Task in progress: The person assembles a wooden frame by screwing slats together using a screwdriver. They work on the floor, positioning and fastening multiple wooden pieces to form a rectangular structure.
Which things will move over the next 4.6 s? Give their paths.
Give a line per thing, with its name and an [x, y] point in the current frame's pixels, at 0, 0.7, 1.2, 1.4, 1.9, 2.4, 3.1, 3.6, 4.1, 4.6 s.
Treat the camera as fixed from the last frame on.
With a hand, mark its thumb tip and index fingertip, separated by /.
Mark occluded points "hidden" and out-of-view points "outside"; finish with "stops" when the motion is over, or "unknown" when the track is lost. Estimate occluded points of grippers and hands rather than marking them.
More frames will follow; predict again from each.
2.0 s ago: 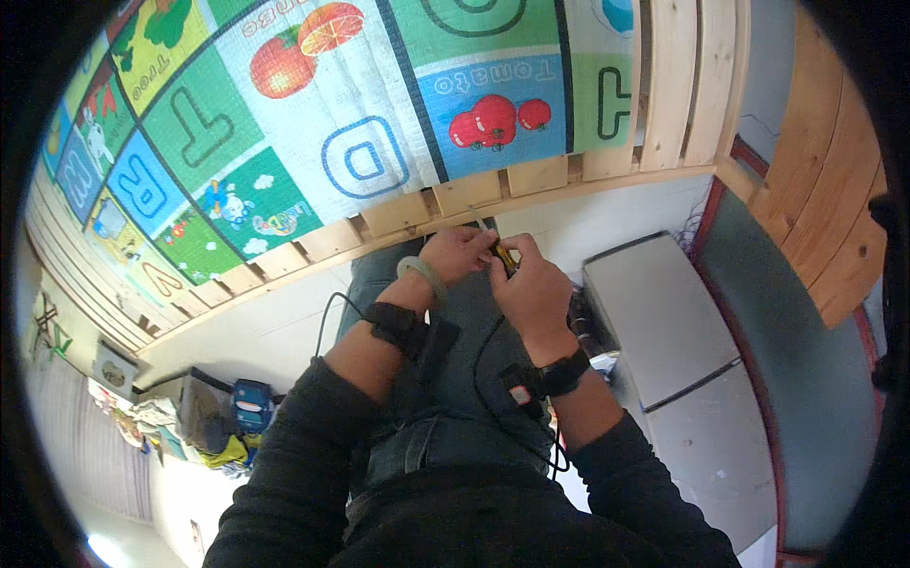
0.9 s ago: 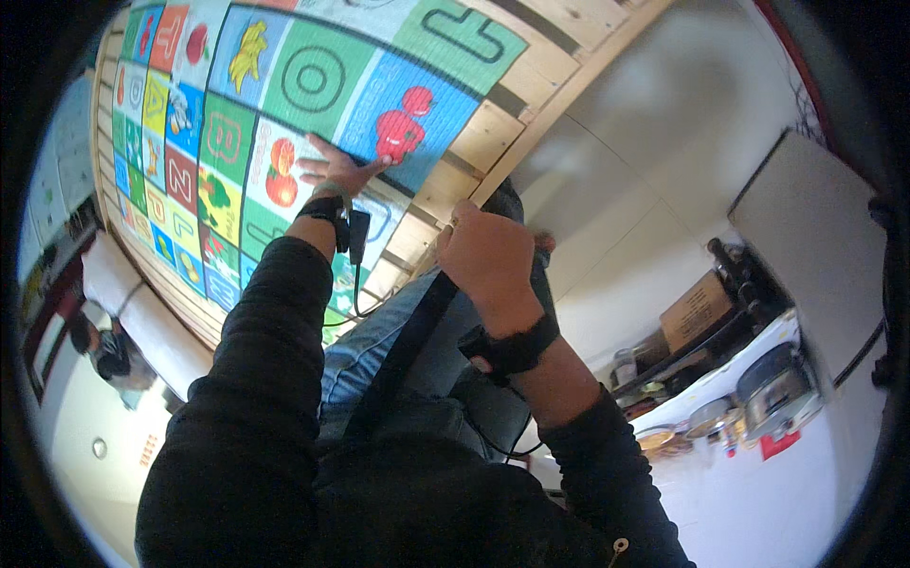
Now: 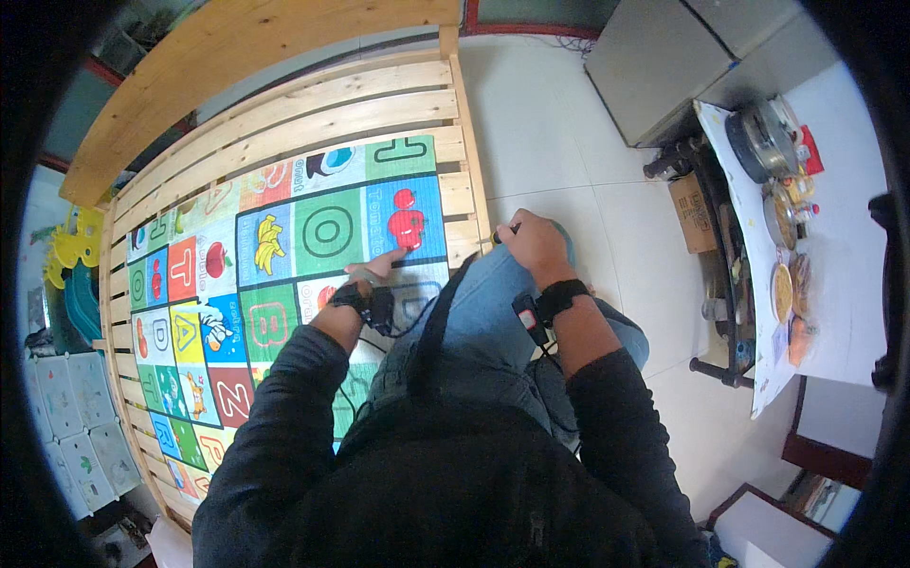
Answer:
yellow and black screwdriver: [502, 234] [559, 150] [507, 235] [499, 252] [496, 252] [491, 246] hidden hidden hidden hidden
left hand: [414, 255]/[411, 258] [270, 439]/[255, 435] [342, 324]/[346, 316] [418, 289]/[422, 284] [436, 264]/[454, 255] [436, 267]/[440, 259] [500, 249]/[508, 237] [515, 225]/[516, 222] [522, 229]/[515, 216] [512, 239]/[510, 234]
right hand: [503, 229]/[515, 232] [611, 159]/[586, 165] [514, 240]/[523, 230] [503, 257]/[511, 247] [501, 257]/[509, 251] [493, 249]/[503, 244] [501, 233]/[484, 222] [517, 214]/[525, 208] [508, 213]/[517, 204] [502, 229]/[503, 218]

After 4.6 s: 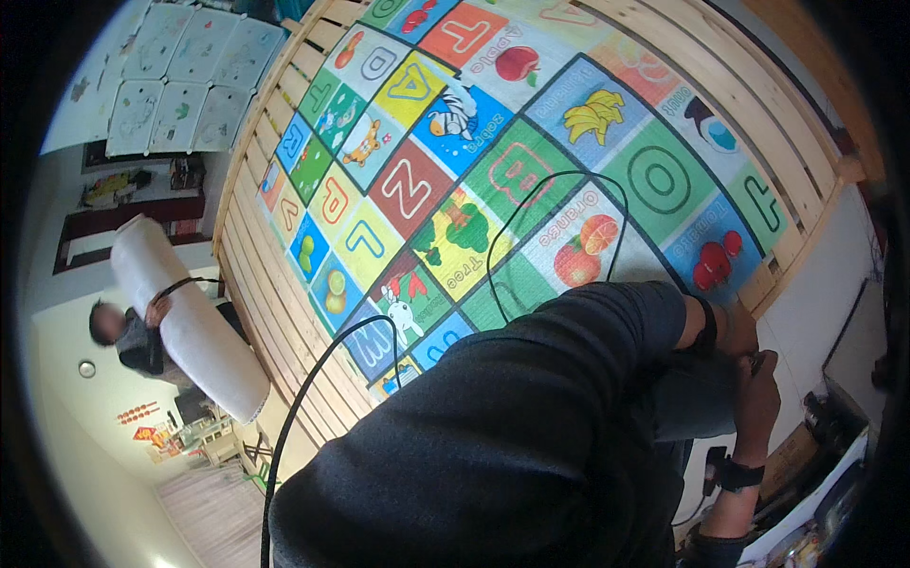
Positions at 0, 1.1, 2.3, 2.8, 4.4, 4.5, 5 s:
yellow and black screwdriver: hidden [740, 359] [747, 354] [756, 342] [757, 342] [755, 349] hidden
right hand: [751, 365]/[758, 356] [747, 372]/[756, 359] [761, 361]/[764, 362] [753, 337]/[772, 337] [756, 337]/[769, 334] [757, 335]/[774, 331] [755, 329]/[779, 316]

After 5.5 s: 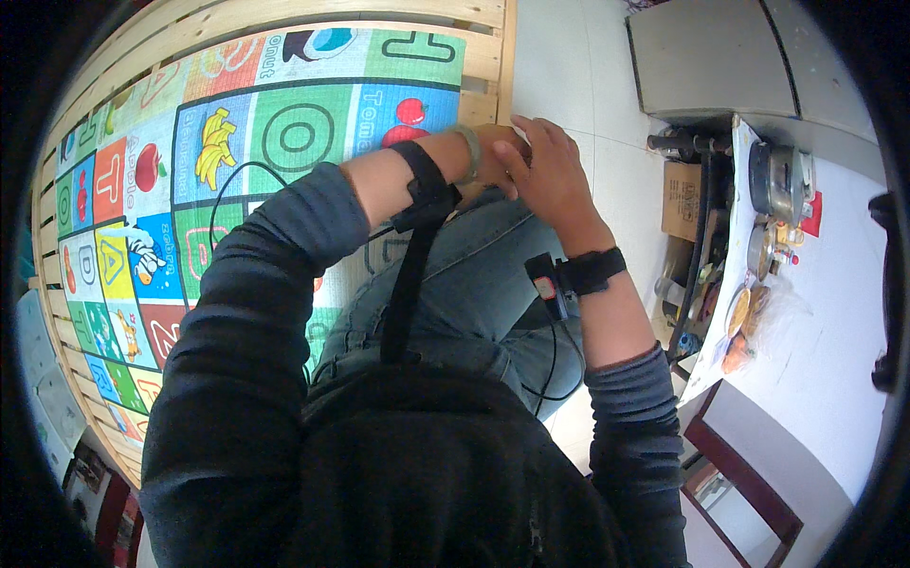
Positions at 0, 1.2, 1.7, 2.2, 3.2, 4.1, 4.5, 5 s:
yellow and black screwdriver: hidden [549, 198] [523, 197] [535, 170] [533, 128] [517, 121] [542, 127] [531, 119]
left hand: [500, 199]/[529, 179] [485, 180]/[482, 174] [347, 154]/[339, 144] [395, 170]/[398, 148] [519, 152]/[529, 160] [496, 116]/[522, 130] [541, 149]/[544, 149] [525, 111]/[534, 120]
right hand: [497, 148]/[518, 119] [560, 202]/[571, 201] [537, 207]/[543, 198] [545, 180]/[554, 170] [548, 129]/[553, 131] [534, 121]/[528, 111] [523, 119]/[542, 123] [537, 126]/[528, 111]

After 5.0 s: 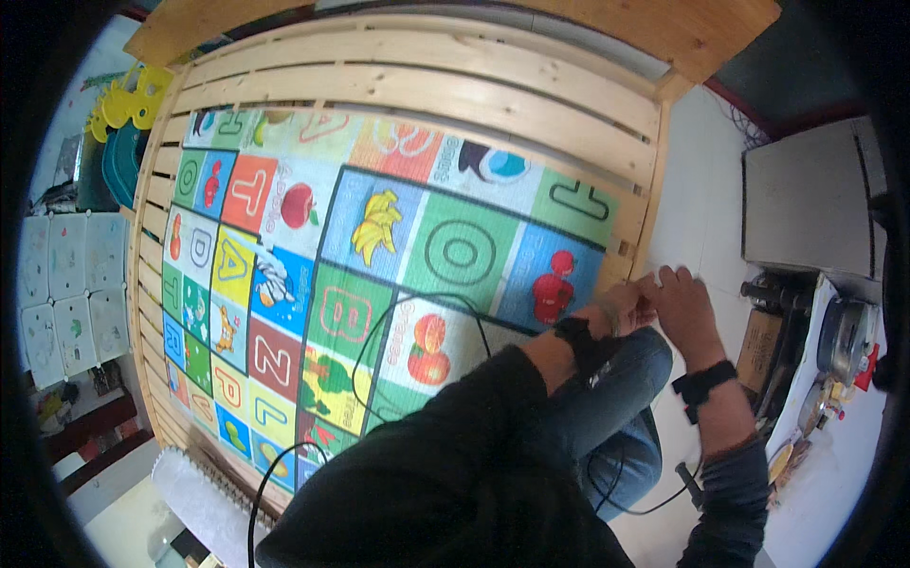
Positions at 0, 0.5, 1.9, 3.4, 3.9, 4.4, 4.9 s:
yellow and black screwdriver: [654, 289] [647, 279] hidden [647, 277] [647, 267] [650, 270] [643, 257]
left hand: [650, 276]/[655, 287] [638, 266]/[646, 279] [642, 259]/[652, 274] [619, 290]/[623, 277] [649, 273]/[684, 258] [652, 284]/[658, 252] [665, 266]/[653, 223]
right hand: [658, 302]/[654, 287] [659, 280]/[658, 259] [645, 277]/[649, 265] [654, 279]/[657, 267] [643, 273]/[660, 252] [639, 333]/[642, 323] [641, 332]/[642, 328]

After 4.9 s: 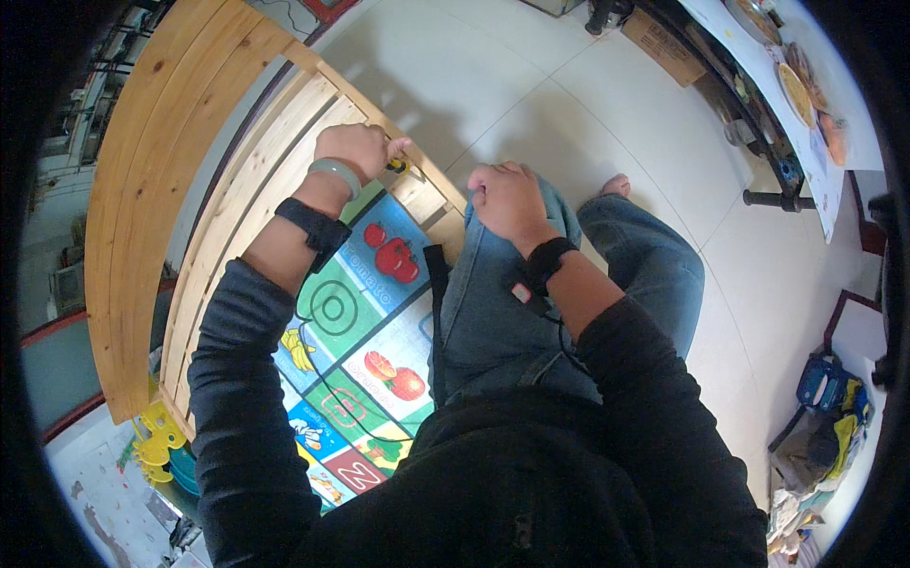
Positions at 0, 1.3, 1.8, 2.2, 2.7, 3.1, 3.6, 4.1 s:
yellow and black screwdriver: [395, 163] [400, 161] [403, 157] [404, 162] [394, 149] [414, 157] [490, 151] [481, 153]
left hand: [409, 145]/[372, 139] [395, 164]/[397, 137] [403, 160]/[403, 130] [404, 169]/[408, 136] [398, 155]/[386, 130] [435, 159]/[398, 142] [421, 183]/[423, 168] [425, 187]/[417, 180]
right hand: [480, 191]/[478, 187] [479, 188]/[477, 189] [481, 187]/[479, 187] [480, 186]/[480, 188] [479, 187]/[477, 186] [440, 183]/[446, 169] [482, 152]/[494, 152] [472, 156]/[486, 153]

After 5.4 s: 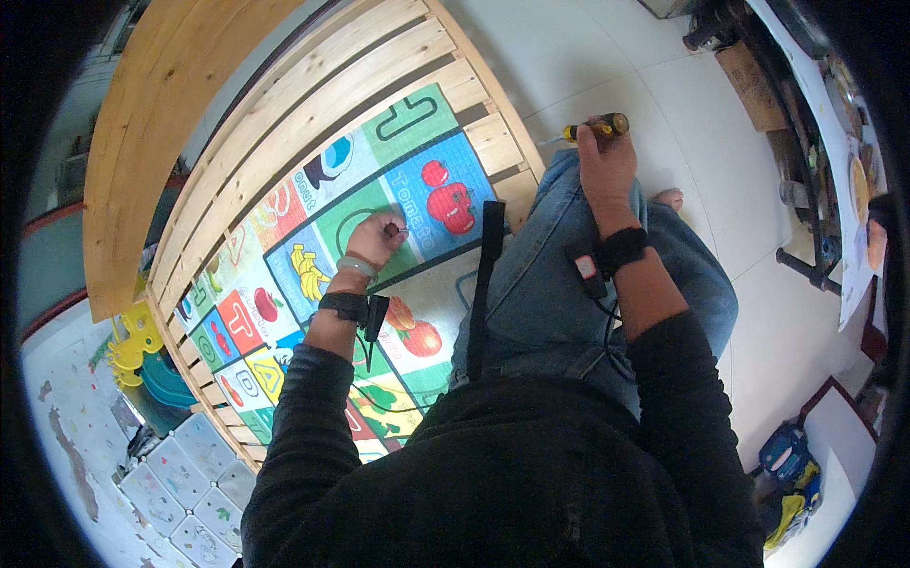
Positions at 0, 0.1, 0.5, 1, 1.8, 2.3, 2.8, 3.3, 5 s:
yellow and black screwdriver: [584, 131] [586, 132] [585, 134] [577, 135] [577, 164] [532, 82] [534, 77] [505, 78] [507, 79]
left hand: [403, 235]/[400, 229] [405, 234]/[401, 227] [406, 319]/[407, 313] [425, 395]/[420, 388] [409, 223]/[430, 153] [414, 212]/[426, 175] [415, 155]/[436, 134] [429, 140]/[452, 122] [441, 169]/[453, 140]
right hand: [580, 126]/[590, 122] [584, 127]/[593, 123] [583, 133]/[592, 130] [577, 137]/[589, 130] [589, 160]/[596, 158] [525, 92]/[531, 73] [524, 70]/[543, 72] [499, 82]/[520, 75] [502, 83]/[522, 77]

